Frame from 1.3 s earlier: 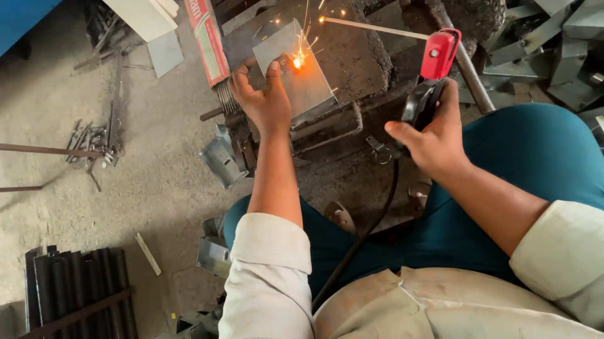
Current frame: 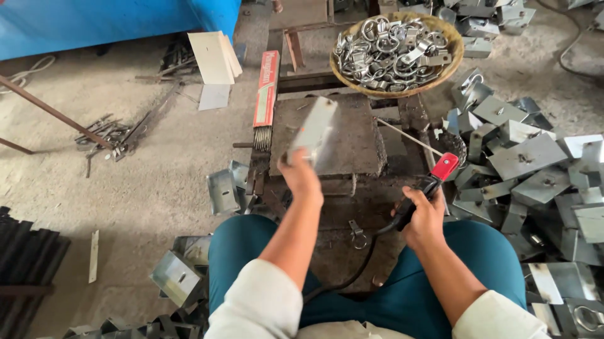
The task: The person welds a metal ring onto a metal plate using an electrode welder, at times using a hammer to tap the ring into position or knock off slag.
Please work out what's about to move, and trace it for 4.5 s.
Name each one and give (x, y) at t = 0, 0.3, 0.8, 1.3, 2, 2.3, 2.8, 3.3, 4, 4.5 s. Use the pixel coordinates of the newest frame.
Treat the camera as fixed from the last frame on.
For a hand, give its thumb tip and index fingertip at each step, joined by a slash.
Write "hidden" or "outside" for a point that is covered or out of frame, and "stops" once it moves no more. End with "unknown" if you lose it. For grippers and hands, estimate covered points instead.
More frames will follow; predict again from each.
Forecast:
grey metal box plate with attached ring: (312, 132) (310, 129) (322, 132) (325, 149) (329, 146) stops
red and black electrode holder with rod: (429, 186) (431, 180) (444, 183) (419, 179) (408, 179) (409, 180) (408, 179) (409, 180) (409, 179) (397, 173)
left hand: (302, 143)/(295, 148) (287, 159)/(330, 156) (289, 158)/(321, 152) (302, 175)/(298, 123) (312, 209)/(309, 196) (317, 210)/(311, 198) (316, 210)/(315, 200) (318, 209)/(317, 199) (323, 209)/(321, 199) (383, 250)/(382, 233)
right hand: (407, 191)/(420, 185) (410, 185)/(423, 183) (426, 185)/(436, 182) (395, 190)/(414, 172) (387, 200)/(414, 168) (388, 199)/(411, 171) (386, 199)/(415, 169) (388, 200)/(416, 170) (388, 200)/(412, 170) (387, 189)/(414, 154)

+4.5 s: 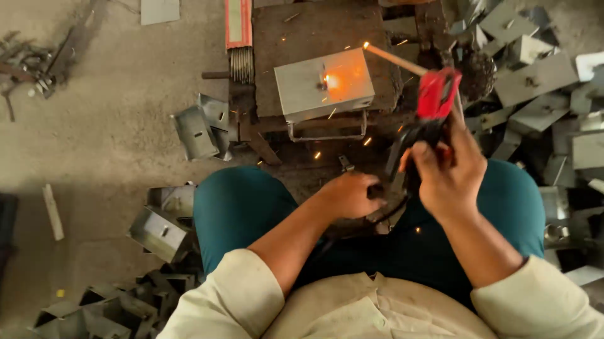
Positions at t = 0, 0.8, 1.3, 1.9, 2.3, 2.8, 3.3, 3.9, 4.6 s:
red and black electrode holder with rod: (427, 124) (312, 178) (314, 176) (306, 184) (309, 181) (312, 180) (311, 182) (307, 181) (311, 175)
left hand: (383, 205)/(378, 186) (386, 196)/(391, 183) (387, 196)/(394, 182) unknown
right hand: (417, 146)/(446, 100) (313, 193)/(309, 162) (316, 192)/(311, 160) (309, 201)/(300, 171) (314, 199)/(305, 171) (318, 198)/(308, 168) (314, 199)/(307, 170) (313, 197)/(304, 170) (315, 196)/(308, 163)

